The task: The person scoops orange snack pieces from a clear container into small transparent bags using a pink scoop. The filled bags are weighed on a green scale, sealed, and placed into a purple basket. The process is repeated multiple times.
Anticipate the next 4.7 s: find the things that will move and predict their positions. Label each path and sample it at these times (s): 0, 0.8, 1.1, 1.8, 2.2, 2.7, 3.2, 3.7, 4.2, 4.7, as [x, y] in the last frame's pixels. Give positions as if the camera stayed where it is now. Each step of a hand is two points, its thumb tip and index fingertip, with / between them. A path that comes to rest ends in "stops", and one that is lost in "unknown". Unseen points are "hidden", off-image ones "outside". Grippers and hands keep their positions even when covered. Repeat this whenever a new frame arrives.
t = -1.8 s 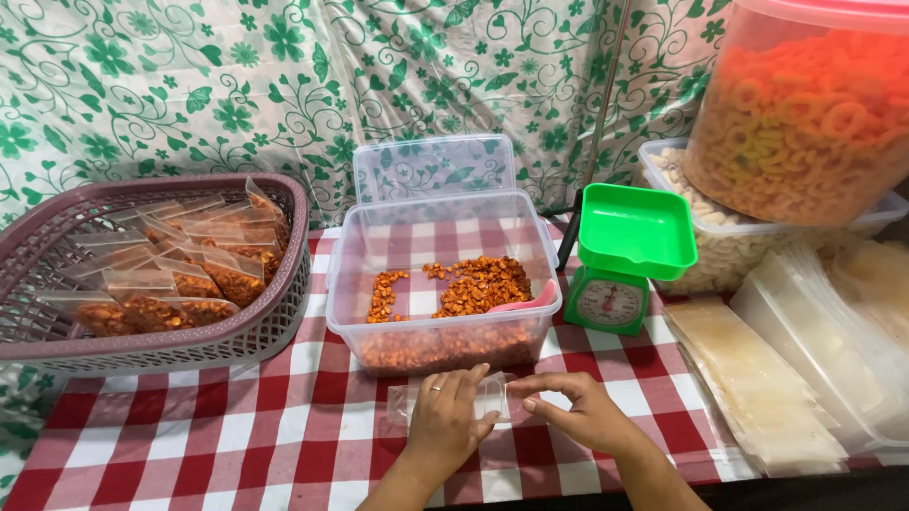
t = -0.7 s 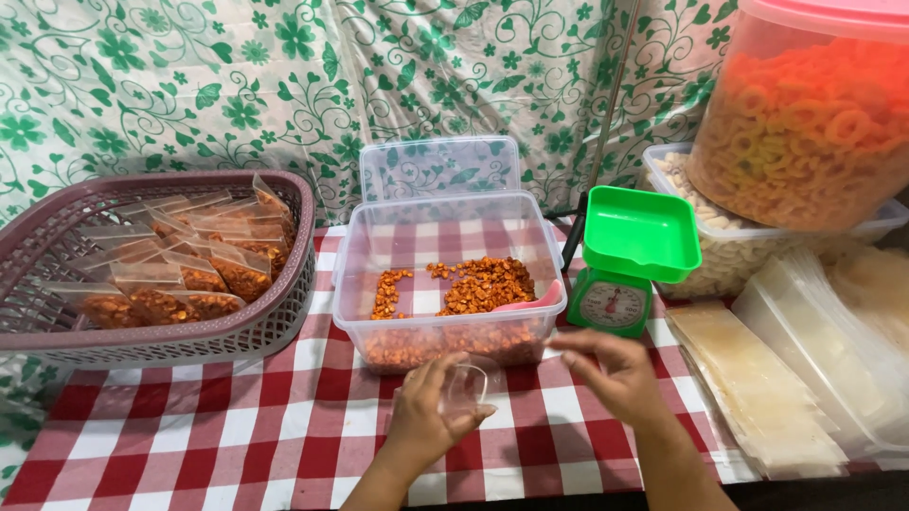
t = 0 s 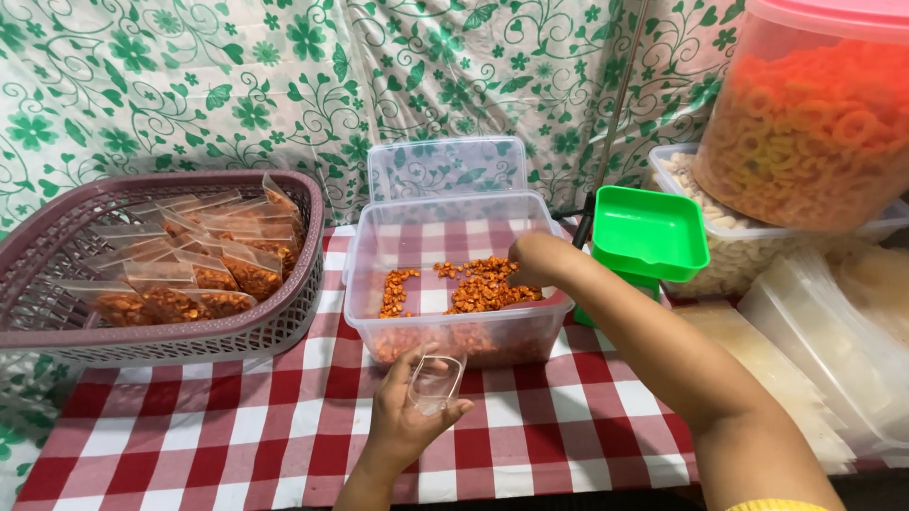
small transparent zip bag: [433, 386] [410, 368] [405, 358] [405, 352] [376, 335] [374, 216] [440, 239] [448, 245] [423, 254] [366, 267]
pink plastic scoop: [545, 292] [509, 305] [468, 258] [468, 326] [434, 314] [461, 247] [504, 192] [469, 207] [407, 150] [462, 263]
left hand: [467, 406]/[436, 348] [446, 386]/[417, 332] [438, 373]/[415, 324] [441, 365]/[415, 318] [404, 353]/[392, 299] [416, 222]/[367, 175] [468, 263]/[439, 222] [496, 258]/[453, 221] [464, 235]/[427, 206] [407, 267]/[362, 234]
right hand: [509, 282]/[515, 267] [532, 296]/[526, 288] [504, 255]/[491, 248] [451, 326]/[459, 332] [451, 299]/[448, 307] [491, 234]/[488, 241] [534, 177]/[531, 183] [498, 185]/[488, 181] [448, 149]/[442, 161] [476, 239]/[475, 248]

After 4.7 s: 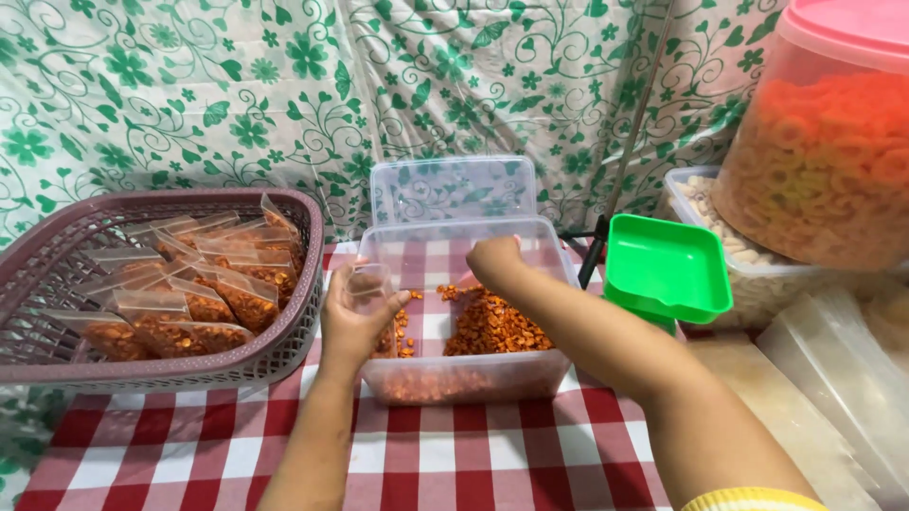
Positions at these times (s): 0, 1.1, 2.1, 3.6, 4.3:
small transparent zip bag: [371, 298] [376, 297] [377, 301] [377, 300] [444, 285]
pink plastic scoop: [470, 282] [481, 340] [457, 329] [457, 315] [508, 222]
left hand: [414, 299]/[368, 262] [416, 303]/[375, 264] [414, 305]/[371, 265] [415, 304]/[371, 265] [475, 309]/[444, 258]
right hand: [485, 258]/[484, 267] [484, 325]/[491, 329] [477, 316]/[466, 316] [478, 302]/[472, 304] [546, 203]/[533, 212]

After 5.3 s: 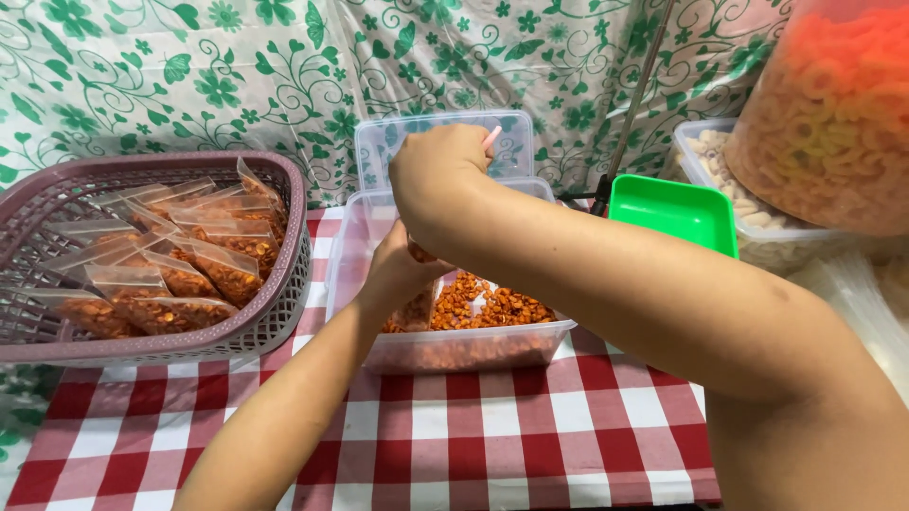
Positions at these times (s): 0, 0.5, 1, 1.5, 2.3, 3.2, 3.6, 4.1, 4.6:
small transparent zip bag: [415, 295] [366, 281] [369, 277] [366, 277] [365, 277] [367, 278] [374, 270] [422, 256] [415, 263]
pink plastic scoop: [426, 234] [442, 247] [418, 303] [441, 311] [447, 287] [445, 277] [465, 228] [473, 194] [450, 198]
left hand: [469, 262]/[432, 217] [401, 280]/[370, 250] [410, 287]/[375, 256] [406, 284]/[370, 255] [406, 284]/[367, 255] [405, 284]/[367, 256] [414, 282]/[379, 247] [459, 263]/[430, 228] [456, 258]/[424, 228]
right hand: [450, 213]/[437, 208] [464, 218]/[463, 224] [437, 292]/[427, 293] [464, 295]/[456, 299] [466, 268]/[460, 266] [467, 262]/[463, 261] [490, 217]/[489, 217] [494, 167]/[523, 181] [466, 139]/[480, 155]

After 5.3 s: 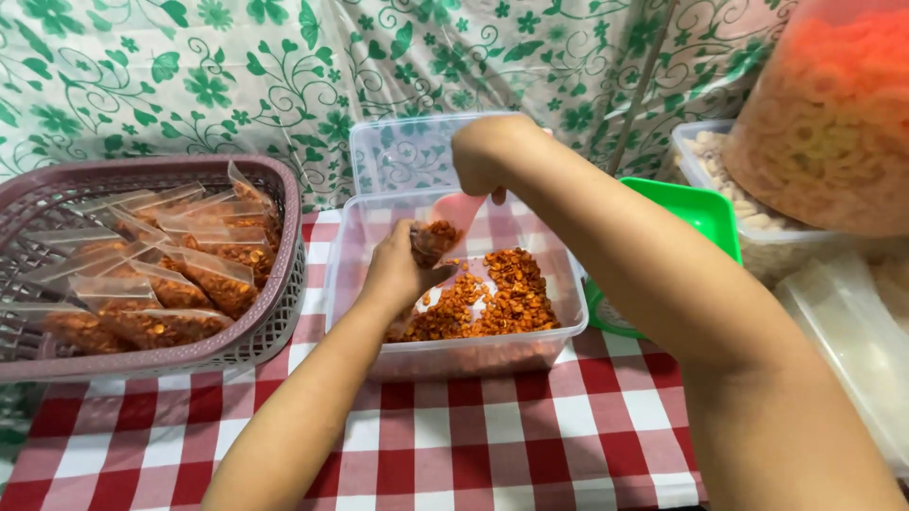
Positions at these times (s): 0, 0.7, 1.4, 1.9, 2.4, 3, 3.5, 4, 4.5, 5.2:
small transparent zip bag: [422, 255] [421, 253] [399, 244] [396, 248] [527, 336] [731, 208] [695, 198] [694, 216] [704, 220] [704, 220]
pink plastic scoop: [453, 219] [470, 220] [492, 306] [503, 315] [515, 319] [533, 324] stops
left hand: [456, 272]/[425, 234] [447, 273]/[418, 238] [433, 231]/[388, 203] [425, 251]/[354, 188] [589, 384]/[535, 309] [552, 462]/[506, 372] [501, 451]/[483, 408] [498, 461]/[482, 418] [504, 460]/[495, 423] [502, 454]/[499, 430]
right hand: [482, 178]/[486, 196] [511, 213]/[500, 218] [500, 285]/[499, 288] [520, 312]/[510, 301] [560, 457]/[545, 347] [775, 170]/[794, 150] [726, 142]/[745, 144] [688, 190]/[810, 114] [670, 359]/[684, 340] [585, 400]/[578, 396]

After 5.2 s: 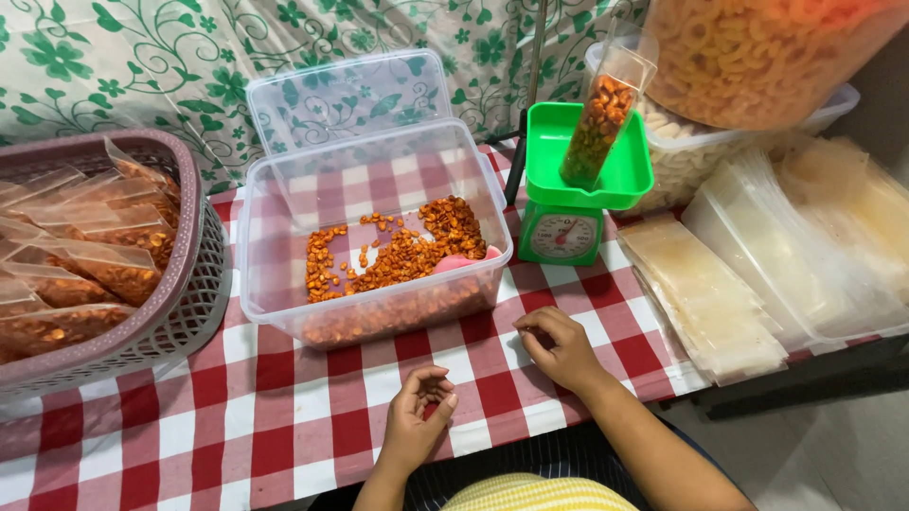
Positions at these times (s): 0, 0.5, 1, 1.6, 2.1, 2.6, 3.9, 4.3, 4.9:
small transparent zip bag: [602, 122] [602, 122] [616, 83] [456, 401] [456, 398] [461, 398] [381, 428] [114, 401] outside
left hand: [452, 396]/[447, 375] [449, 397]/[444, 377] [453, 397]/[449, 378] [446, 394]/[433, 373] [440, 390]/[444, 389] [443, 390]/[444, 391] [281, 429]/[319, 415] [298, 401]/[312, 392] [269, 407]/[289, 391]
right hand: [524, 331]/[518, 328] [664, 91]/[754, 29] [652, 24]/[674, 38] [455, 393]/[438, 346] [462, 387]/[460, 337] [463, 390]/[471, 358] [363, 385]/[377, 390] unknown

